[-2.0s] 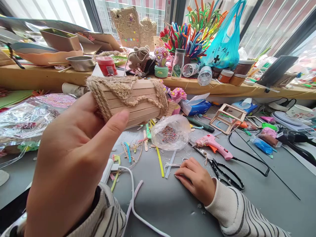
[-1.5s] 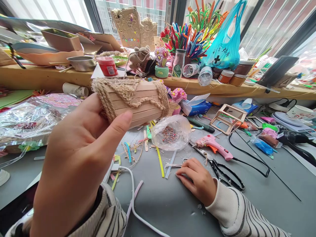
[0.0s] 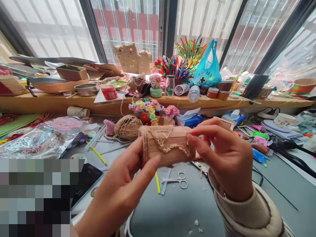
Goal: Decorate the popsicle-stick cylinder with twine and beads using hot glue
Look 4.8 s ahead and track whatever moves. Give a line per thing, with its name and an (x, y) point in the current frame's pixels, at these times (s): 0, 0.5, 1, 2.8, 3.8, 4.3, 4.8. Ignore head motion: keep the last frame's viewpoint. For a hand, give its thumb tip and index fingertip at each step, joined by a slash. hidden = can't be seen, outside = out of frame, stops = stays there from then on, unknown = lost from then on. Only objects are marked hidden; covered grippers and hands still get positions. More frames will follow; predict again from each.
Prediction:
twine-decorated popsicle-stick cylinder: (167, 145) (145, 131) (143, 131) (139, 130) hidden hidden (137, 129)
left hand: (167, 157)/(167, 127) (146, 136)/(146, 115) (144, 136)/(142, 115) (140, 137)/(139, 116) unknown
right hand: (190, 138)/(188, 136) (205, 155)/(202, 152) (206, 163)/(207, 167) (188, 171)/(187, 173) (165, 150)/(166, 146) (165, 146)/(168, 143) (165, 146)/(168, 142)

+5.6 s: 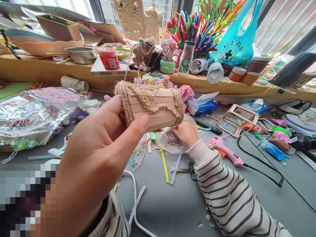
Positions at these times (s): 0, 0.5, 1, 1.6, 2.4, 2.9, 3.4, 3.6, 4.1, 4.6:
twine-decorated popsicle-stick cylinder: (150, 107) (150, 107) (164, 112) (197, 137) (197, 139) (195, 139) (195, 139) (194, 138) (195, 138) (205, 131)
left hand: (153, 116)/(160, 92) (158, 114)/(155, 91) (169, 120)/(164, 101) (202, 152)/(193, 118) (202, 157)/(204, 127) (201, 160)/(201, 130) (200, 158)/(199, 128) (197, 158)/(197, 127) (198, 157)/(194, 124) (198, 149)/(191, 116)
right hand: (172, 131)/(174, 128) (174, 128)/(176, 131) (205, 122)/(204, 126) (229, 126)/(225, 129) (223, 128)/(219, 132) (223, 126)/(216, 131) (222, 127)/(215, 129) (223, 128)/(216, 131) (222, 127)/(216, 130) (251, 119)/(242, 102)

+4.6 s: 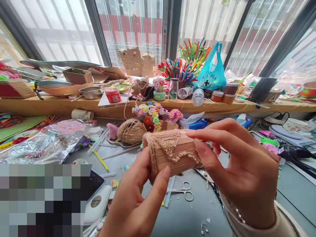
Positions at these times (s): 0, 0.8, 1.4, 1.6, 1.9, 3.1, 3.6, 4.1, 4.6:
left hand: (170, 166)/(168, 142) (170, 165)/(167, 134) (169, 164)/(163, 132) (170, 164)/(164, 133) (167, 167)/(162, 134) (168, 164)/(160, 132) (167, 164)/(161, 131) (152, 173)/(158, 141) (150, 173)/(158, 146)
right hand: (196, 145)/(187, 136) (187, 159)/(174, 143) (185, 160)/(173, 143) (184, 160)/(171, 145) (185, 161)/(173, 143) (181, 161)/(171, 141) (182, 161)/(173, 139) (198, 160)/(189, 122) (190, 162)/(174, 131)

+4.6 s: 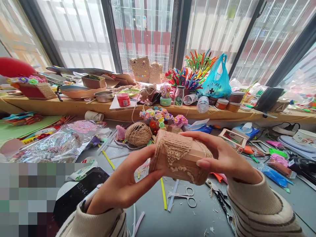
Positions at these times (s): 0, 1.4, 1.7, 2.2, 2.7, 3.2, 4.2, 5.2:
twine-decorated popsicle-stick cylinder: (181, 157) (162, 137) (163, 138) (165, 145) (170, 167) (174, 139) (153, 131) (157, 133)
left hand: (157, 171)/(166, 147) (154, 133)/(158, 129) (156, 134)/(159, 128) (155, 135)/(165, 135) (167, 152)/(171, 158) (156, 134)/(165, 134) (151, 134)/(150, 132) (152, 136)/(153, 133)
right hand: (195, 163)/(180, 135) (168, 166)/(182, 128) (162, 166)/(176, 128) (185, 140)/(179, 127) (177, 147)/(177, 156) (188, 131)/(183, 134) (180, 150)/(175, 151) (168, 163)/(170, 157)

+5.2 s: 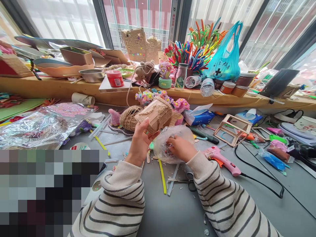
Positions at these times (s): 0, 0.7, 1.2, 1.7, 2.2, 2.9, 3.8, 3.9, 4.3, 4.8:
right hand: (167, 149)/(168, 143) (173, 145)/(175, 141) (178, 147)/(180, 144) (176, 146)/(178, 143) (184, 145)/(180, 146) (176, 149)/(178, 145) (172, 149)/(173, 144) stops

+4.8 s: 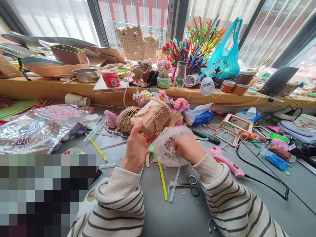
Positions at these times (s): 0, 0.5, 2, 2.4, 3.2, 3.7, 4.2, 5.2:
right hand: (173, 151)/(175, 147) (175, 148)/(177, 143) (189, 160)/(178, 163) (183, 152)/(173, 155) (179, 152)/(175, 154) (186, 153)/(175, 151) (184, 157)/(179, 155) (181, 154)/(181, 148)

